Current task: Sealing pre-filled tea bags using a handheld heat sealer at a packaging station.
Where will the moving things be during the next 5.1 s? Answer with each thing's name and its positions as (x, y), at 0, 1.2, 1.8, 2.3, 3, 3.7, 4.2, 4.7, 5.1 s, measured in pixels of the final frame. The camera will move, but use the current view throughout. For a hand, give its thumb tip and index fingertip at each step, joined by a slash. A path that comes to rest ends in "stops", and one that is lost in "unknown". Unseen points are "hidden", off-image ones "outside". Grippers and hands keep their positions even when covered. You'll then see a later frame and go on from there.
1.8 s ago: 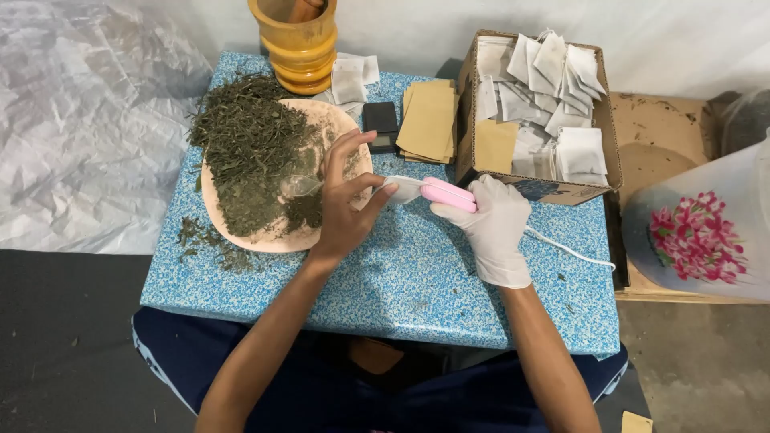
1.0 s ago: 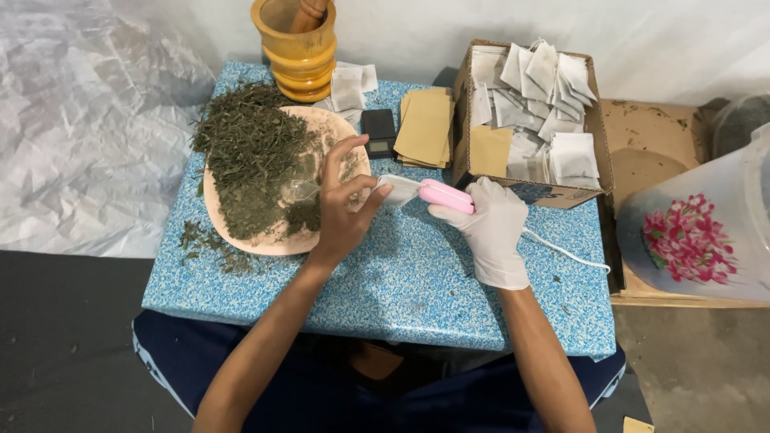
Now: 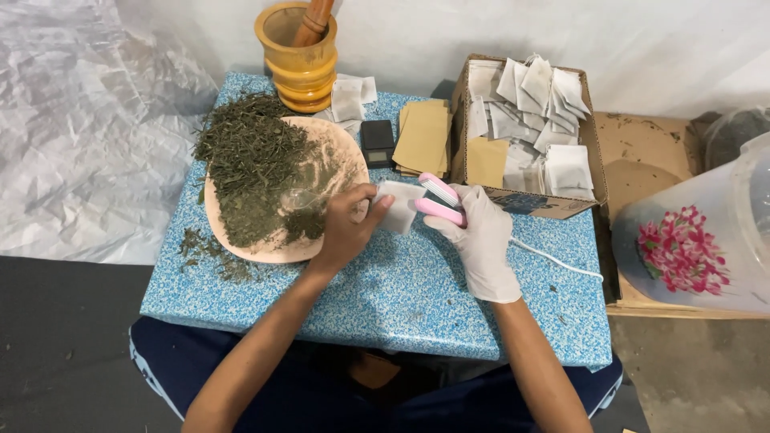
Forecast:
pink handheld heat sealer: (451, 206) (432, 197) (431, 199) (438, 197) (432, 200) stops
left hand: (393, 197)/(386, 206) (396, 204)/(392, 209) (392, 191)/(398, 199) (407, 188)/(409, 198) (403, 191)/(407, 192) (406, 194)/(407, 194) (407, 198)/(409, 197) (407, 202)/(412, 199) (410, 203)/(411, 203)
right hand: (420, 223)/(448, 191) (399, 216)/(439, 187) (400, 217)/(440, 196) (409, 212)/(445, 196) (401, 213)/(439, 199) (404, 212)/(440, 202) stops

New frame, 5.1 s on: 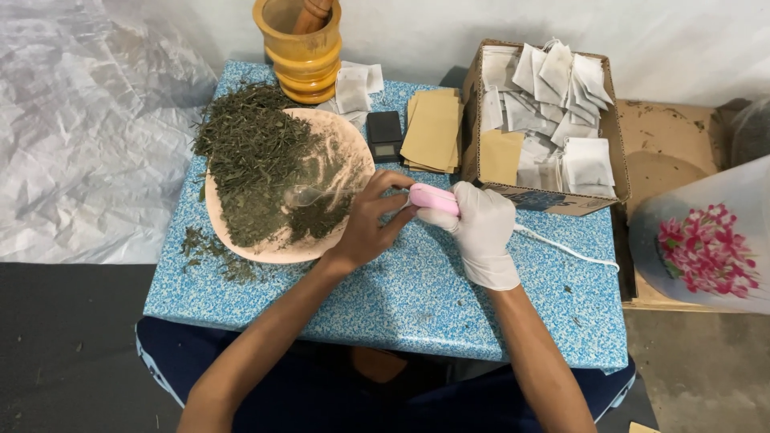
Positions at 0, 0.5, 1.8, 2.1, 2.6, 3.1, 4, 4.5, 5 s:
pink handheld heat sealer: (445, 202) (446, 202) (448, 201) (449, 201) (451, 200) (453, 200) (457, 198) (456, 201) (474, 194)
white filled tea bag: (410, 201) (412, 202) (412, 200) (412, 199) (413, 199) (413, 199) (407, 194) (404, 194) (370, 168)
left hand: (419, 204)/(421, 204) (420, 203)/(423, 207) (422, 199)/(421, 207) (422, 197)/(419, 207) (419, 197)/(414, 206) (415, 194)/(416, 200) (406, 190)/(410, 193) (403, 186)/(402, 193) (362, 165)/(369, 170)
right hand: (419, 213)/(456, 204) (419, 214)/(456, 203) (423, 212)/(461, 203) (424, 212)/(462, 203) (426, 212)/(465, 203) (428, 212)/(467, 204) (431, 211)/(470, 202) (430, 214)/(466, 205) (446, 208)/(479, 200)

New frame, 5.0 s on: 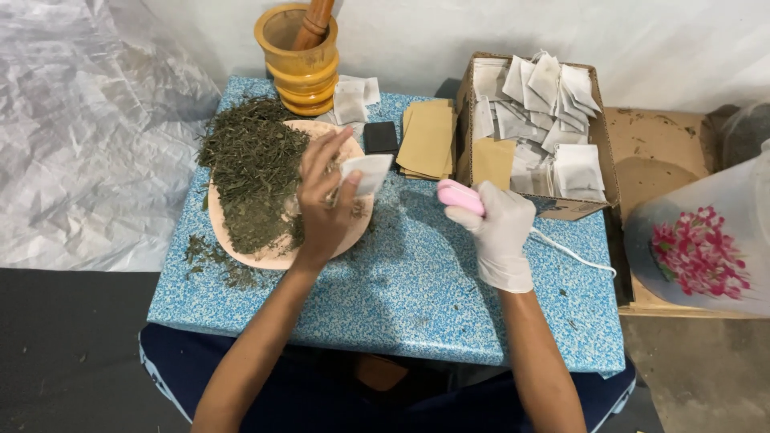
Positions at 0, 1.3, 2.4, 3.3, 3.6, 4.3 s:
pink handheld heat sealer: (468, 200) (453, 201) (461, 193) (449, 205) (441, 211) (437, 212)
white filled tea bag: (366, 174) (403, 206) (394, 197) (397, 220) stops
left hand: (357, 172)/(365, 177) (401, 193)/(388, 212) (386, 189)/(377, 201) (409, 219)/(400, 226) (404, 217)/(406, 220) (408, 216)/(404, 219)
right hand: (441, 213)/(473, 205) (417, 216)/(458, 195) (430, 203)/(464, 189) (415, 229)/(447, 197) (410, 232)/(443, 205) (408, 228)/(438, 207)

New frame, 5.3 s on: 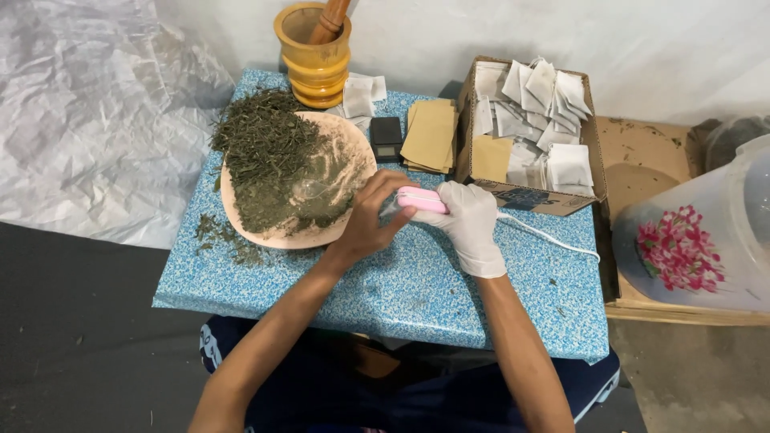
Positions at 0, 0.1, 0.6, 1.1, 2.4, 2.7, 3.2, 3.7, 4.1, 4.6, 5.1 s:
pink handheld heat sealer: (436, 203) (435, 202) (435, 202) (432, 200) (439, 200) (439, 200) (441, 199) (443, 199) (446, 198) (450, 197) (454, 197)
white filled tea bag: (393, 206) (393, 205) (392, 204) (394, 202) (409, 206) (410, 205) (411, 204) (411, 201) stops
left hand: (415, 207)/(419, 188) (413, 204)/(418, 189) (413, 199)/(419, 190) (413, 199)/(420, 187) (414, 201)/(413, 202) (417, 201)/(415, 206) (419, 199)/(412, 206) (418, 197)/(412, 203) (417, 195)/(411, 201) (414, 191)/(411, 198) (410, 190)/(411, 192)
right hand: (409, 217)/(437, 200) (410, 217)/(437, 200) (411, 206)/(440, 200) (430, 188)/(443, 202) (443, 186)/(450, 203) (441, 186)/(451, 201) (445, 186)/(452, 201) (448, 187)/(454, 200) (450, 188)/(457, 200) stops

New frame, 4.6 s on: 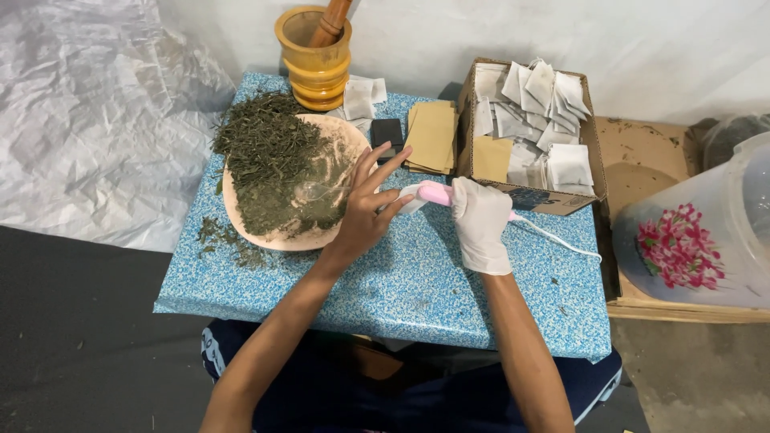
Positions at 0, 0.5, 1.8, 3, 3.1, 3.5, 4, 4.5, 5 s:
pink handheld heat sealer: (451, 197) (455, 198) (452, 199) (448, 197) (446, 199) (441, 202) (442, 203) (437, 206) (437, 207)
white filled tea bag: (411, 198) (410, 198) (392, 186) (404, 194) (409, 195) (403, 206) (401, 206) stops
left hand: (416, 192)/(413, 199) (412, 191)/(413, 193) (387, 182)/(389, 191) (404, 194)/(408, 196) (410, 197)/(414, 200) (412, 204)/(417, 203) (411, 207)/(423, 190) stops
right hand: (455, 186)/(461, 199) (456, 187)/(464, 201) (454, 189)/(462, 205) (416, 214)/(448, 191) (414, 218)/(446, 191) (411, 217)/(441, 196) (411, 214)/(442, 199) (409, 219)/(436, 199) (435, 194)/(446, 206)

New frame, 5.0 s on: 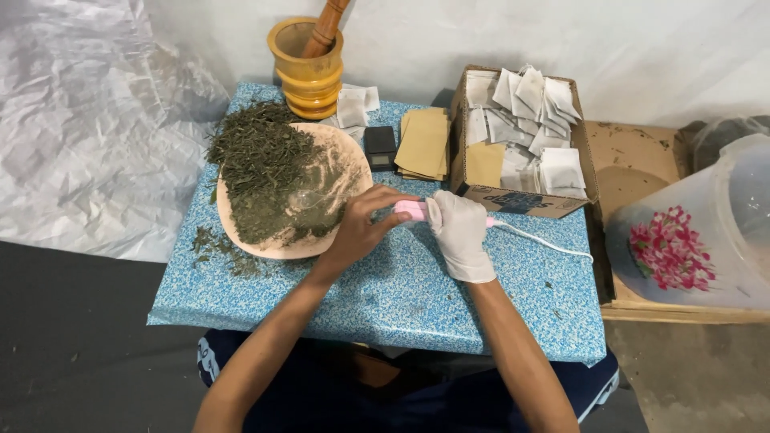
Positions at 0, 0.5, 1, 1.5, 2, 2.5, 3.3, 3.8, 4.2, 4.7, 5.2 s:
pink handheld heat sealer: (431, 213) (429, 213) (432, 211) (435, 209) (435, 208) (438, 208) (443, 206) (445, 207) (462, 202) (437, 248) (426, 256)
white filled tea bag: (393, 218) (398, 220) (403, 218) (402, 213) (400, 210) (401, 208) (399, 208) (395, 205) (362, 177) (400, 211) (408, 227)
left hand: (409, 214)/(416, 200) (409, 215)/(413, 199) (412, 217)/(410, 209) (411, 213)/(414, 215) (412, 210)/(411, 212) (411, 206)/(409, 211) (402, 200)/(403, 204) (397, 196)/(394, 203) (356, 176)/(360, 184) (401, 206)/(403, 165) (405, 212)/(412, 202)
right hand: (429, 200)/(440, 212) (429, 199)/(439, 212) (431, 196)/(443, 212) (436, 195)/(443, 208) (444, 193)/(441, 206) (444, 191)/(442, 202) (447, 192)/(449, 202) (450, 188)/(449, 203) (475, 180)/(461, 207) (429, 242)/(443, 247) (409, 264)/(429, 241)

